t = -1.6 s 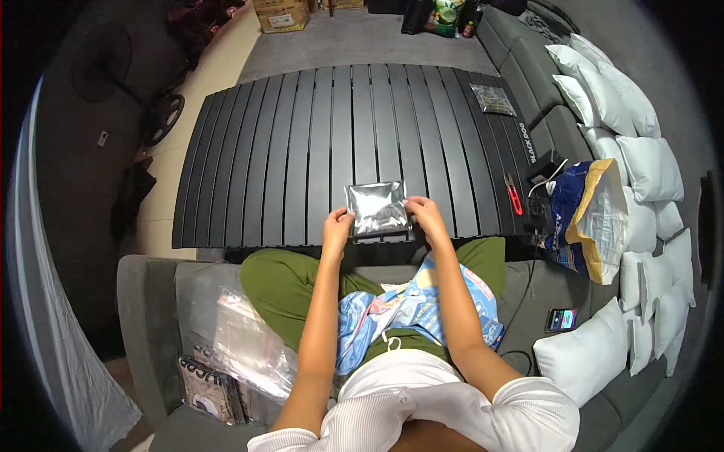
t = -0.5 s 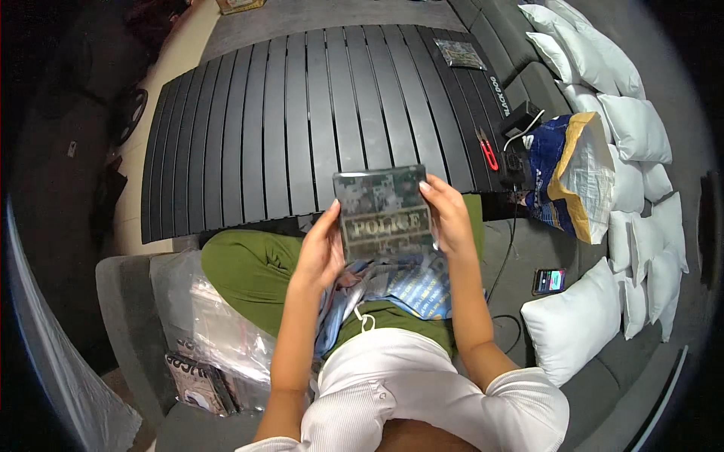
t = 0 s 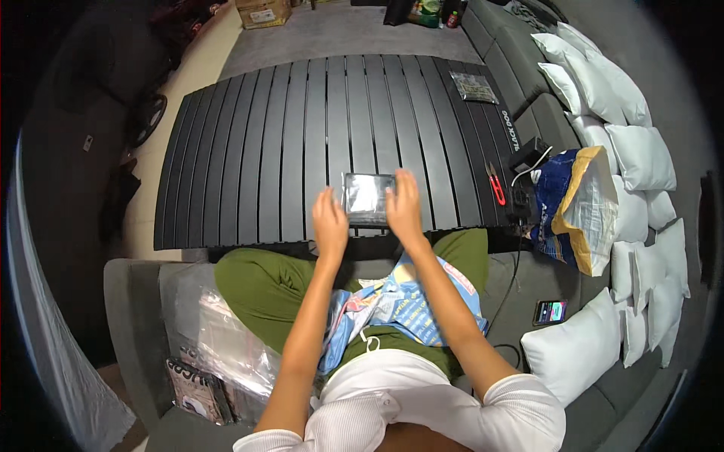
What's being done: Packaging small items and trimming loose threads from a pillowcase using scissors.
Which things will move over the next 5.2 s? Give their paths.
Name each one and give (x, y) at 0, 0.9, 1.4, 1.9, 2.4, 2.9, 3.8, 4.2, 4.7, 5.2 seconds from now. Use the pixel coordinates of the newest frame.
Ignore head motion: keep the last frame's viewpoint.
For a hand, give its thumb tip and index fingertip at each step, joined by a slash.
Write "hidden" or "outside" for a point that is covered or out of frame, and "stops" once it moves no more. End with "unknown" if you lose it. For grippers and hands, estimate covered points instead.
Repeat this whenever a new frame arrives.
camouflage POLICE fabric in clear packet: (369, 199) (370, 190) (368, 203) (362, 208) (384, 196) (440, 128) (477, 83) stops
left hand: (336, 204)/(329, 189) (368, 199)/(360, 178) (325, 207)/(320, 202) (340, 214)/(331, 215) (366, 201)/(360, 201) (362, 166)/(362, 163) (378, 189)/(382, 188) (382, 194)/(382, 186) (389, 234)/(389, 203) (387, 232)/(386, 202)
right hand: (390, 190)/(399, 172) (369, 200)/(370, 176) (416, 203)/(413, 197) (378, 219)/(386, 212) (407, 226)/(394, 223) (461, 137)/(457, 131) (479, 124)/(477, 123) (443, 205)/(448, 189) (453, 188)/(457, 184) (444, 189)/(449, 185)

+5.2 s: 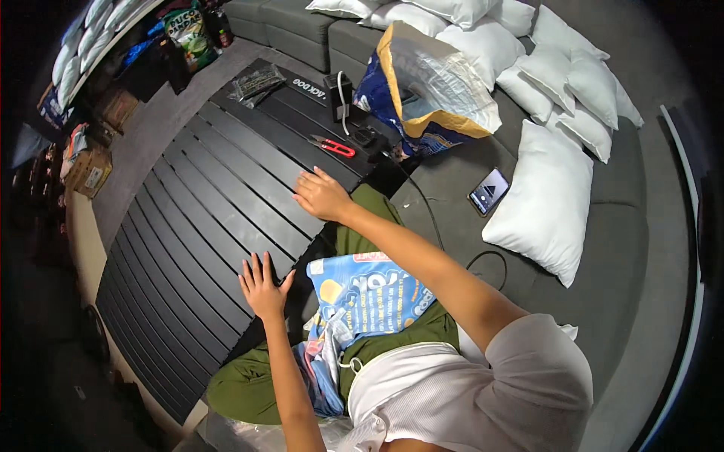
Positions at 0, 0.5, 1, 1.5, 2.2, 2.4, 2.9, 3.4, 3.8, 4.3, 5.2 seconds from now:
left hand: (290, 271)/(264, 253) (294, 266)/(267, 249) (296, 263)/(266, 247) (297, 263)/(269, 247) (299, 257)/(271, 240) (294, 267)/(265, 252) (292, 262)/(262, 239) (278, 275)/(255, 252) (294, 278)/(278, 264) (304, 272)/(303, 273) (314, 290)/(316, 291)
right hand: (295, 199)/(298, 190) (301, 196)/(295, 183) (300, 195)/(291, 180) (300, 197)/(291, 177) (302, 201)/(296, 181) (338, 237)/(329, 231) (423, 236)/(408, 234) (453, 253)/(438, 245) (471, 247)/(457, 242) (429, 249)/(414, 246) (404, 249)/(393, 246)

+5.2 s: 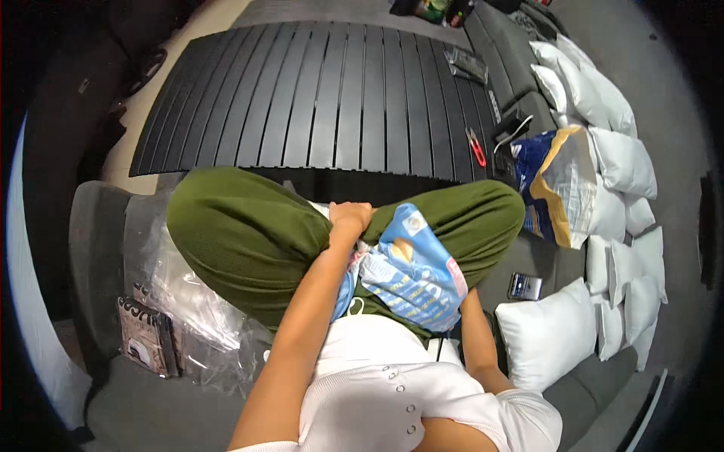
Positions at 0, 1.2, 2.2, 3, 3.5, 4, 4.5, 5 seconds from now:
light blue fabric piece with black band: hidden hidden hidden (545, 195) (545, 195) (530, 186) (605, 162) (610, 185)
left hand: (364, 210)/(359, 215) (345, 163)/(350, 169) (222, 129)/(226, 137) (390, 189)/(388, 184) (480, 267)/(492, 267) (522, 201)/(530, 195) (528, 201)/(527, 195) (504, 184)/(507, 193)
right hand: (451, 254)/(443, 246) (472, 237)/(465, 234) (518, 159)/(509, 164) (570, 165)/(567, 166) (522, 202)/(523, 203) (527, 192)/(528, 191) (620, 177)/(622, 176) (642, 193)/(640, 181)

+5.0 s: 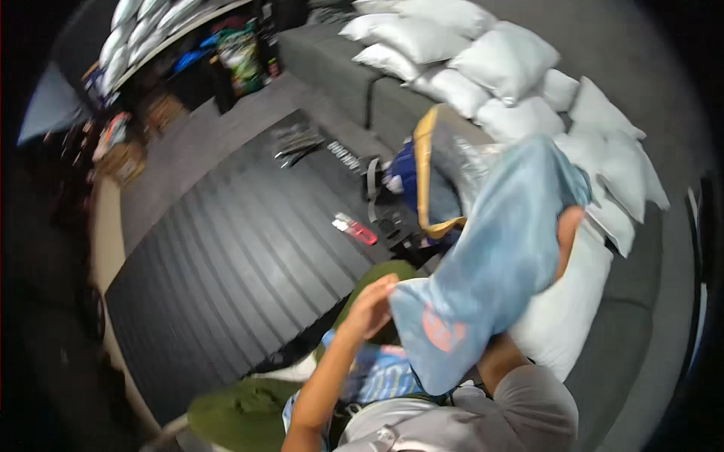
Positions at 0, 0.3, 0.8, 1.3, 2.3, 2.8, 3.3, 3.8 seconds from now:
light blue fabric piece with black band: (498, 254) (261, 308) (244, 324) (234, 331) (185, 381) (253, 334) (242, 347) (245, 425)
left hand: (392, 288)/(404, 287) (222, 333)/(229, 333) (228, 332)/(220, 322) (263, 330)/(258, 313) (144, 369)/(155, 373) (214, 331)/(210, 319) (241, 351)/(246, 359) (226, 403)/(247, 416)
right hand: (561, 199)/(550, 170) (345, 217)/(352, 170) (317, 288)/(319, 272) (276, 266)/(274, 251) (307, 317)/(307, 303) (314, 262)/(302, 239) (268, 347)/(250, 328) (312, 409)/(309, 391)

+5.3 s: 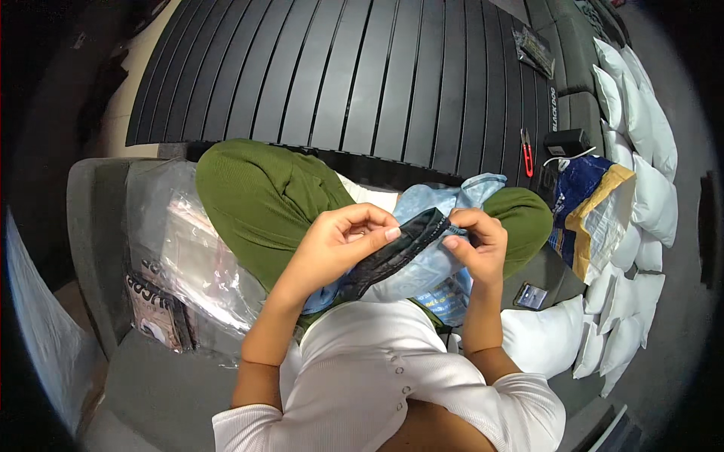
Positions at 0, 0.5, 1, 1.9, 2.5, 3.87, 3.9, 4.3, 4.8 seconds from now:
light blue fabric piece with black band: (421, 243) (425, 234) (426, 228) (446, 214) (341, 299) (369, 253) (369, 252) (364, 247) (364, 249)
red thread snips: (527, 154) (527, 154) (527, 154) (525, 155) (515, 143) (437, 187) (436, 186) (428, 176) (444, 207)
left hand: (393, 234)/(394, 233) (401, 226)/(401, 228) (399, 233)/(405, 234) (422, 256)/(429, 258) (375, 271)/(392, 248) (392, 234)/(394, 238) (392, 233)/(394, 236) (391, 223)/(394, 223) (391, 226)/(394, 225)
right hand: (443, 239)/(450, 229) (434, 230)/(439, 237) (427, 228)/(431, 238) (526, 145)/(527, 141) (518, 146)/(522, 143) (440, 190)/(439, 179) (440, 191)/(440, 178) (432, 177)/(434, 172) (442, 197)/(432, 180)

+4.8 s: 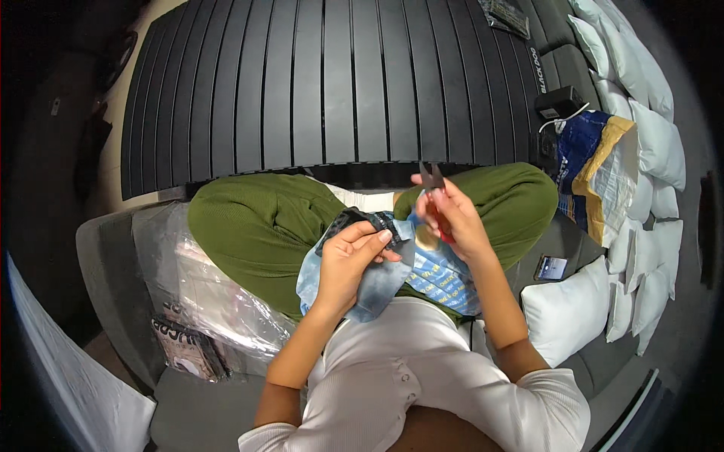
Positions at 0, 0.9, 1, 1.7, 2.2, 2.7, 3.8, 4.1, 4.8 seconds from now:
light blue fabric piece with black band: (362, 262) (361, 257) (361, 258) (360, 257) (359, 257) hidden (370, 247) (367, 245) (373, 251)
red thread snips: (437, 203) (424, 238) (424, 238) (429, 239) (427, 239) (426, 240) (458, 221) (430, 242) (452, 276)
right hand: (434, 192)/(421, 175) (403, 246)/(430, 239) (403, 247)/(430, 240) (402, 246)/(432, 242) (404, 243)/(434, 242) (406, 242)/(434, 245) (430, 234)/(441, 209) (410, 257)/(421, 231) (444, 277)/(447, 267)

